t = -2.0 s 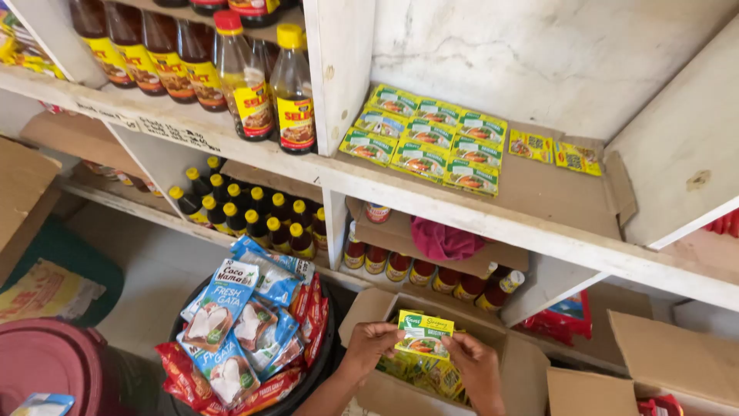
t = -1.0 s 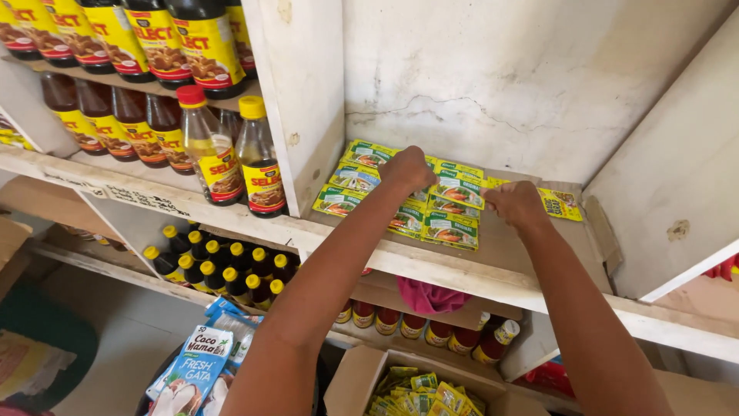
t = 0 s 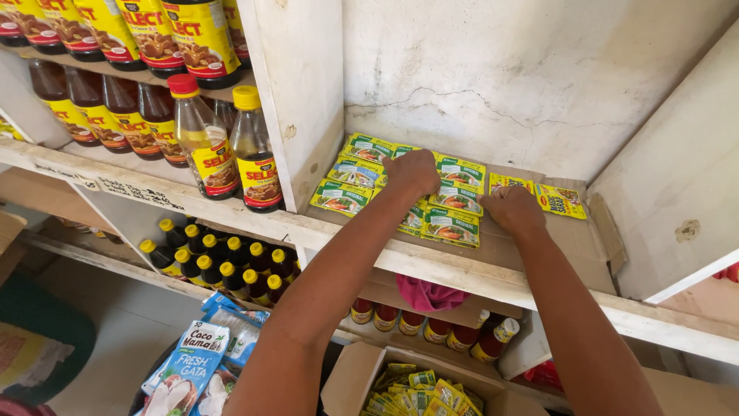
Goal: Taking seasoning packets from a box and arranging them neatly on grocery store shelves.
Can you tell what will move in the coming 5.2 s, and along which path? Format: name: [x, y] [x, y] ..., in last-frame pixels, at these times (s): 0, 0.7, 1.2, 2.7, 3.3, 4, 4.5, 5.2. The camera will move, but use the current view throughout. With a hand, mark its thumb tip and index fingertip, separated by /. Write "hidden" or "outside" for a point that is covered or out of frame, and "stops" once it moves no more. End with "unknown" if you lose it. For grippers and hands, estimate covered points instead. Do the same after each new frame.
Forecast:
yellow-green Knorr seasoning packet: hidden hidden hidden hidden outside outside outside [433, 375]
left hand: [433, 188]/[426, 173] [405, 177]/[401, 172] [405, 184]/[402, 175] outside [382, 411]/outside outside outside [401, 368]/[404, 370]
right hand: [478, 200]/[498, 216] [477, 204]/[493, 218] [475, 204]/[503, 208] outside outside outside outside [470, 386]/[466, 384]

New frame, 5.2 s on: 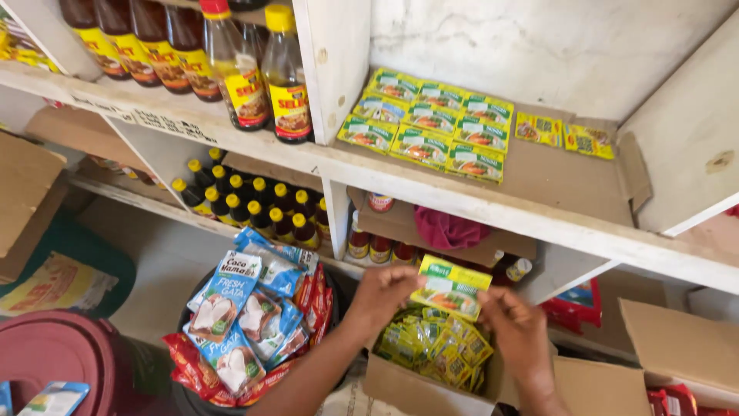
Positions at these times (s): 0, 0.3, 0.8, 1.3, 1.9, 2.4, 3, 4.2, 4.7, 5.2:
yellow-green Knorr seasoning packet: [450, 288] [486, 154] [474, 162] [473, 166] [466, 170] stops
yellow-green Knorr seasoning packet: hidden hidden hidden hidden hidden hidden hidden [416, 353] [423, 370] [417, 350]
left hand: [422, 280]/[425, 284] [462, 139]/[447, 149] [446, 150]/[436, 148] [442, 152]/[437, 146] [469, 158]/[455, 165] [406, 330]/[399, 333] [383, 342]/[382, 337] [407, 353]/[407, 354] [415, 358]/[415, 361] [404, 343]/[401, 336]
right hand: [483, 298]/[479, 298] [525, 155]/[520, 170] [496, 161]/[510, 180] [494, 164]/[508, 179] [518, 128]/[531, 144] [450, 287]/[456, 283] [415, 366]/[410, 352] [439, 375]/[448, 357] [435, 367]/[433, 359] [438, 353]/[437, 362]

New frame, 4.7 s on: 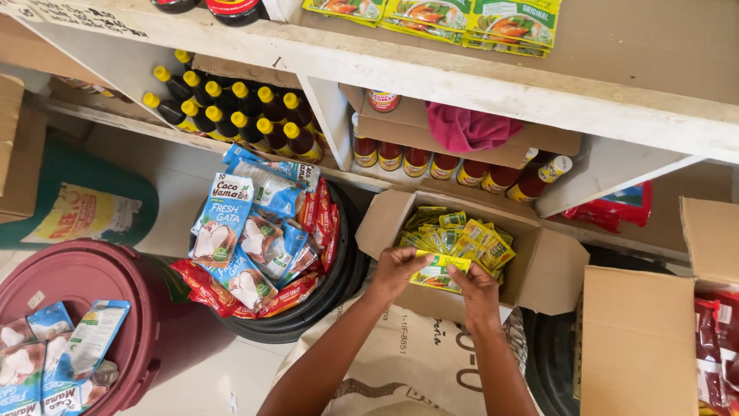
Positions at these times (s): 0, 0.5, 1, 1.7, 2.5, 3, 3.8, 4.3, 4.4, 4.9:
yellow-green Knorr seasoning packet: [440, 272] [433, 253] [444, 35] outside outside outside outside stops
left hand: [432, 260]/[432, 262] [418, 248]/[414, 240] [383, 18]/[385, 8] outside outside outside outside [404, 260]/[411, 254] [404, 275]/[411, 268] [407, 293]/[409, 286]
right hand: [453, 267]/[452, 258] [456, 253]/[456, 261] [498, 44]/[504, 66] outside outside outside outside [455, 280]/[455, 272] [451, 288]/[451, 282] [446, 289]/[454, 294]

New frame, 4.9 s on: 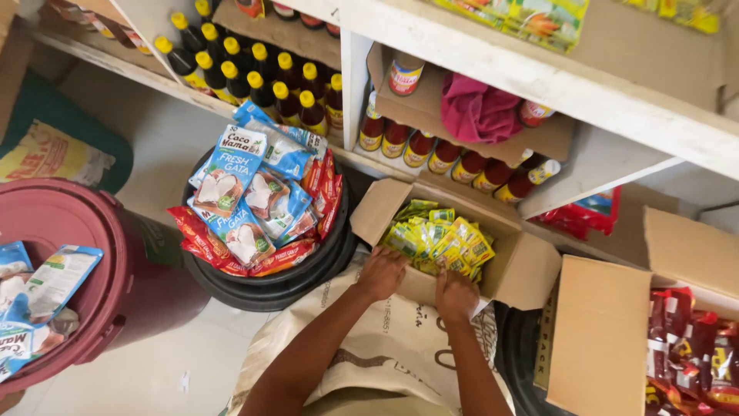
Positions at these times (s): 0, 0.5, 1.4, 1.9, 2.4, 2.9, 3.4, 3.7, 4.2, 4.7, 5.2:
yellow-green Knorr seasoning packet: hidden hidden hidden hidden hidden hidden [448, 238] [452, 241] [453, 257] [460, 219] outside
left hand: [406, 270]/[408, 265] [406, 276]/[405, 270] [413, 285]/[407, 276] [396, 280]/[399, 279] [398, 278]/[402, 269] [396, 279]/[399, 268] [433, 234]/[431, 236] [435, 236]/[435, 233] [449, 258]/[448, 248] [446, 221]/[445, 208] outside
right hand: [442, 271]/[447, 278] [441, 278]/[445, 280] [447, 286]/[450, 283] [442, 283]/[446, 284] [428, 261]/[432, 247] [419, 240]/[421, 231] [468, 251]/[463, 237] [485, 249]/[475, 238] [467, 251]/[465, 242] [490, 225]/[489, 222] outside

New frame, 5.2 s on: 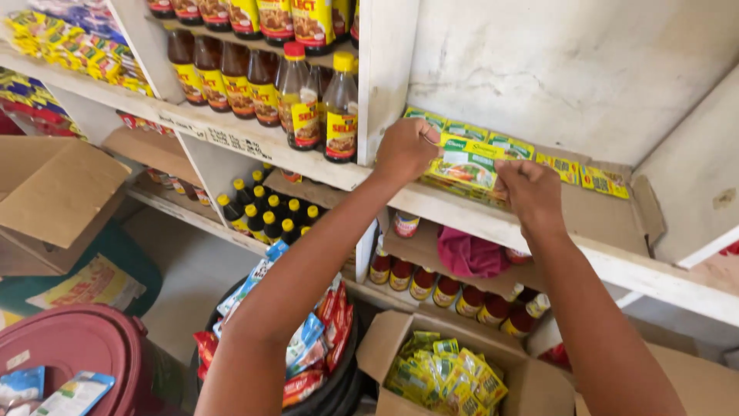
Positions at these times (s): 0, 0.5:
yellow-green Knorr seasoning packet: [466, 162] [436, 139]
left hand: [442, 148]/[434, 139] [419, 118]/[420, 115]
right hand: [499, 164]/[498, 178] [445, 138]/[452, 145]

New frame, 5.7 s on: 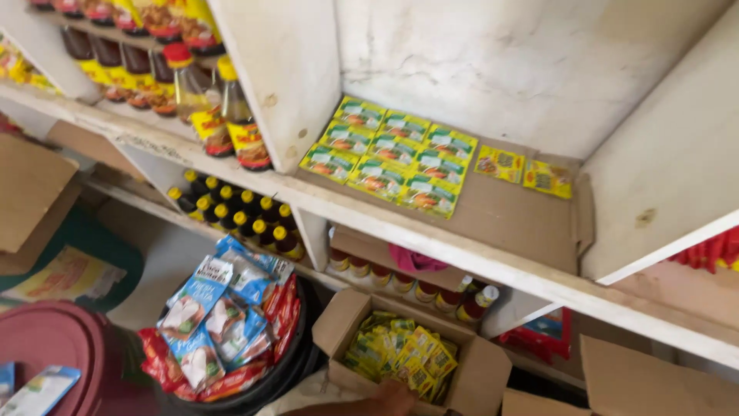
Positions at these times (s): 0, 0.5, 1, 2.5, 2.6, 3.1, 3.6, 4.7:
yellow-green Knorr seasoning packet: hidden hidden hidden hidden hidden [408, 350] [395, 353] [402, 333]

